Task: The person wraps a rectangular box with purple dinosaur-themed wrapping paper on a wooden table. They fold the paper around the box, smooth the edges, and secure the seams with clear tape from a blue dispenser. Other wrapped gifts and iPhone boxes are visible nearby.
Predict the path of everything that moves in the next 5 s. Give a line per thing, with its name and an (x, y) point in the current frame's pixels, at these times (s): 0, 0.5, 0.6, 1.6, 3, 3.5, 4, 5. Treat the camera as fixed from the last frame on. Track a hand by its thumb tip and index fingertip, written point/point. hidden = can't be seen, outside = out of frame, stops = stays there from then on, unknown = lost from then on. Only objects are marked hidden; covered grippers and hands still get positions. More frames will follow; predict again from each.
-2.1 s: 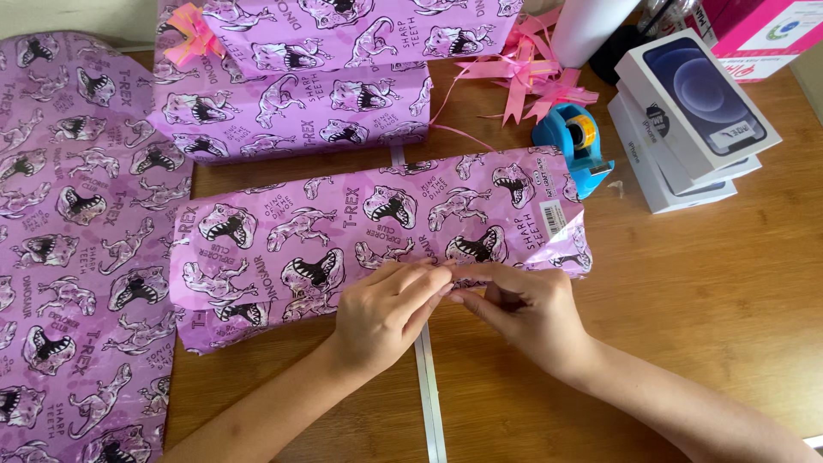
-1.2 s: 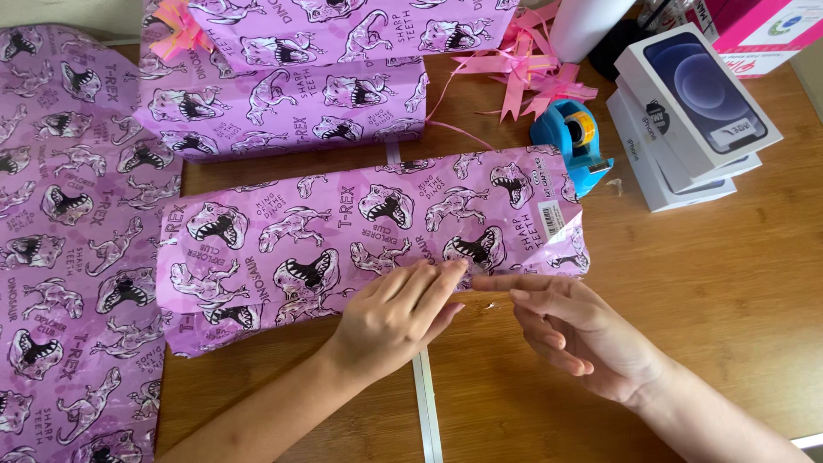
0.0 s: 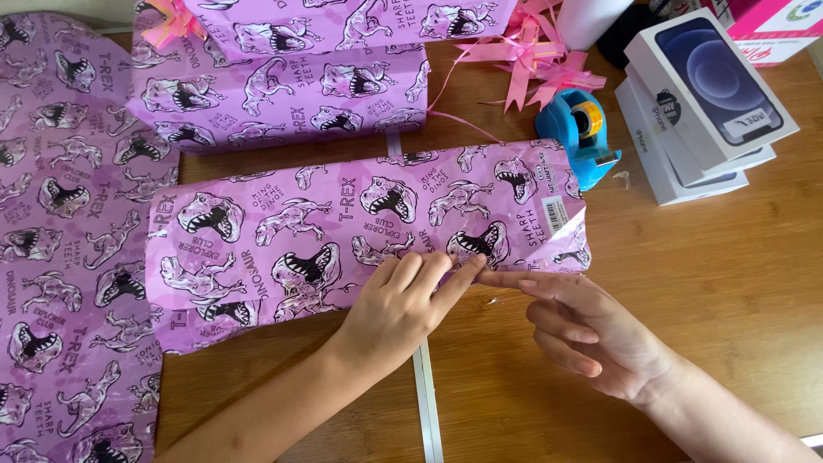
long box in purple dinosaur wrapping paper: (368, 239) (374, 236) (376, 234) (374, 237) (376, 234) (372, 240) (387, 241) (452, 260)
left hand: (430, 276)/(477, 255) (431, 271)/(485, 266) (434, 273)/(485, 268) (453, 289)/(466, 275) (468, 334)/(466, 324) (430, 273)/(452, 257) (441, 300)/(461, 256) (173, 331)/(163, 275)
right hand: (538, 284)/(494, 285) (519, 289)/(522, 286) (506, 291)/(529, 289) (483, 289)/(494, 254) (484, 276)/(492, 263) (478, 285)/(482, 253) (496, 274)/(478, 256) (579, 227)/(580, 141)

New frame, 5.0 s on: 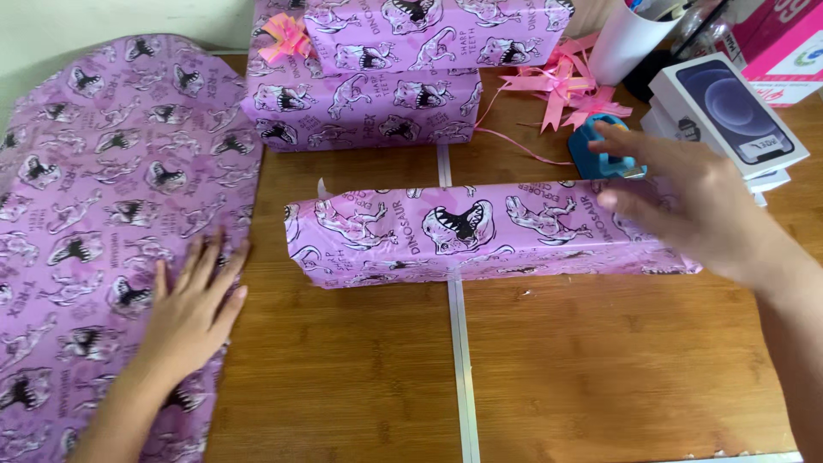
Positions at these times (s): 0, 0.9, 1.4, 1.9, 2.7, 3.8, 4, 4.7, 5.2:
long box in purple dinosaur wrapping paper: (492, 231) (498, 225) (500, 231) (516, 233) (517, 231) (521, 238) stops
left hand: (242, 291)/(240, 242) (306, 205)/(317, 200) (295, 198)/(276, 176) (378, 262)/(347, 241) (365, 251)/(354, 238) (372, 262)/(347, 247) (371, 264)/(347, 250) (371, 261)/(352, 254) (367, 280)/(336, 264)
right hand: (604, 201)/(606, 132) (433, 282)/(387, 196) (375, 266)/(338, 231) (383, 269)/(348, 225) (378, 276)/(337, 210) (369, 276)/(343, 216) (371, 275)/(344, 214) (364, 273)/(343, 216) (373, 277)/(343, 217)

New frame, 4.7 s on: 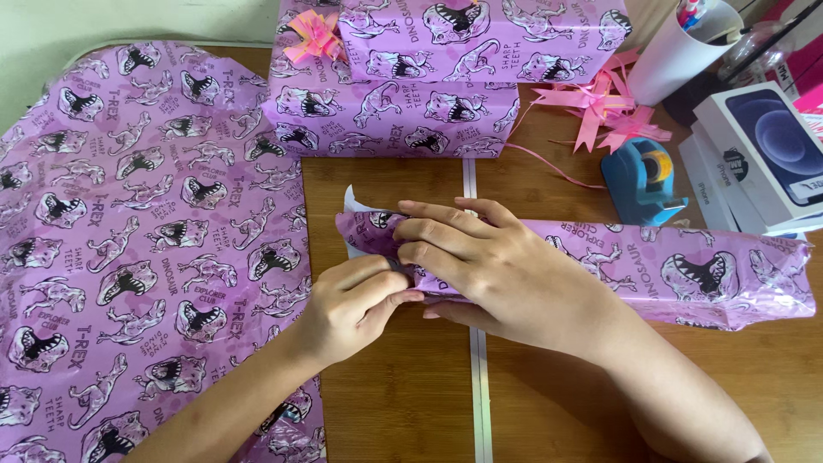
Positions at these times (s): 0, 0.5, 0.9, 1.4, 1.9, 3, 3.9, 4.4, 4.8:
long box in purple dinosaur wrapping paper: (577, 269) (581, 267) (580, 269) (579, 297) (567, 296) stops
left hand: (420, 293)/(402, 287) (416, 313)/(382, 296) (399, 325)/(364, 298) (291, 233)/(301, 216) (399, 362)/(413, 301) (412, 348)/(420, 335) (416, 345)/(415, 334) (405, 334)/(412, 327) (385, 323)/(390, 314)
right hand: (424, 313)/(404, 254) (432, 317)/(404, 256) (434, 318)/(408, 254) (466, 301)/(450, 256) (491, 366)/(477, 325) (428, 353)/(444, 271) (444, 341)/(440, 274) (446, 335)/(439, 273) (452, 331)/(441, 274)

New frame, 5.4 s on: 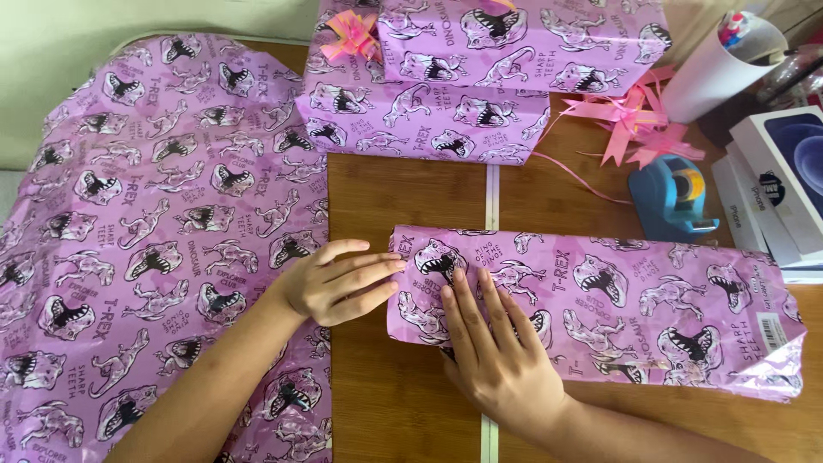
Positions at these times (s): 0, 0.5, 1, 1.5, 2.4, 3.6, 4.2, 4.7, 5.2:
long box in purple dinosaur wrapping paper: (593, 309) (582, 300) (583, 302) (581, 292) (582, 293) (583, 294) (581, 290) (585, 292) (589, 296)
left hand: (388, 295)/(395, 285) (397, 296)/(411, 287) (386, 295)/(401, 280) (395, 308)/(389, 300) (394, 296)/(370, 305) (397, 306)/(383, 291) (414, 323)/(432, 309) (418, 323)/(425, 315) (406, 310)/(417, 302)
right hand: (448, 350)/(450, 288) (447, 340)/(440, 291) (448, 344)/(431, 314) (455, 344)/(435, 319) (455, 329)/(455, 320) (454, 335)/(455, 324) (458, 334)/(455, 323) (448, 327)/(452, 319) (459, 332)/(451, 322)

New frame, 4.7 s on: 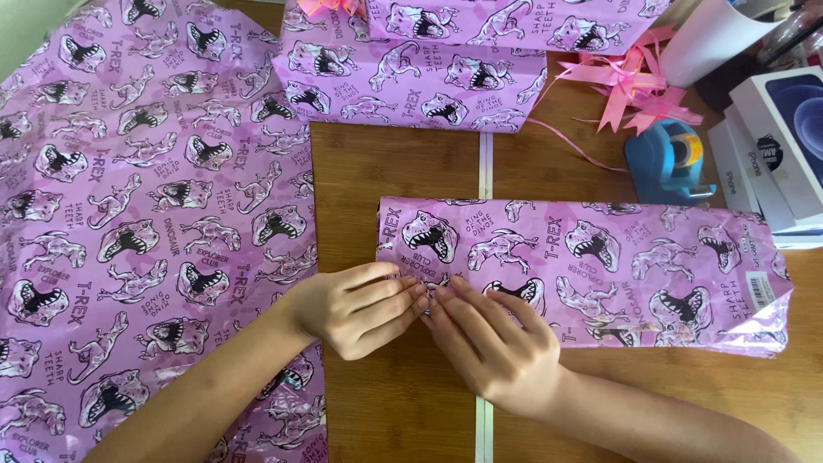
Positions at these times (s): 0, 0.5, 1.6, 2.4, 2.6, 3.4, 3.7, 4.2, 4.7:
long box in purple dinosaur wrapping paper: (580, 274) (584, 278) (586, 279) (585, 278) (587, 280) (591, 281) (591, 278) (624, 268) (627, 278)
left hand: (406, 308)/(413, 300) (393, 295)/(404, 286) (388, 278)/(399, 269) (406, 309)/(407, 306) (399, 313)/(412, 311) (419, 291)/(416, 294) (422, 288)/(416, 295) (411, 281)/(423, 276) (355, 291)/(328, 245)
right hand: (437, 312)/(441, 304) (449, 317)/(440, 307) (442, 317)/(439, 306) (438, 325)/(441, 315) (445, 330)/(440, 318) (517, 311)/(531, 181) (522, 311)/(530, 194) (522, 295)/(561, 240) (505, 344)/(503, 264)

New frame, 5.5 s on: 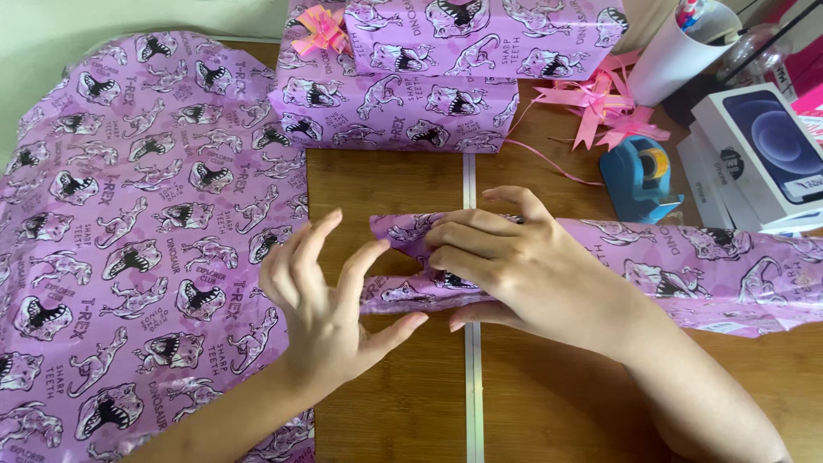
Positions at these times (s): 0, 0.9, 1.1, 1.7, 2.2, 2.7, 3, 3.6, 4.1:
long box in purple dinosaur wrapping paper: (594, 271) (594, 268) (594, 271) (597, 271) (600, 269) (596, 271) (596, 270) (612, 264) (608, 262)
left hand: (421, 303)/(370, 254) (451, 298)/(427, 295) (450, 300)/(428, 286) (439, 311)/(415, 297) (425, 322)/(409, 300) (400, 319)/(382, 306) (373, 308)/(366, 307) (404, 233)/(415, 203) (416, 223)/(441, 207)
right hand: (458, 327)/(433, 264) (459, 305)/(436, 256) (463, 303)/(434, 253) (458, 307)/(437, 256) (458, 311)/(433, 255) (465, 310)/(435, 255) (474, 302)/(435, 254) (465, 301)/(439, 256) (466, 301)/(440, 249)

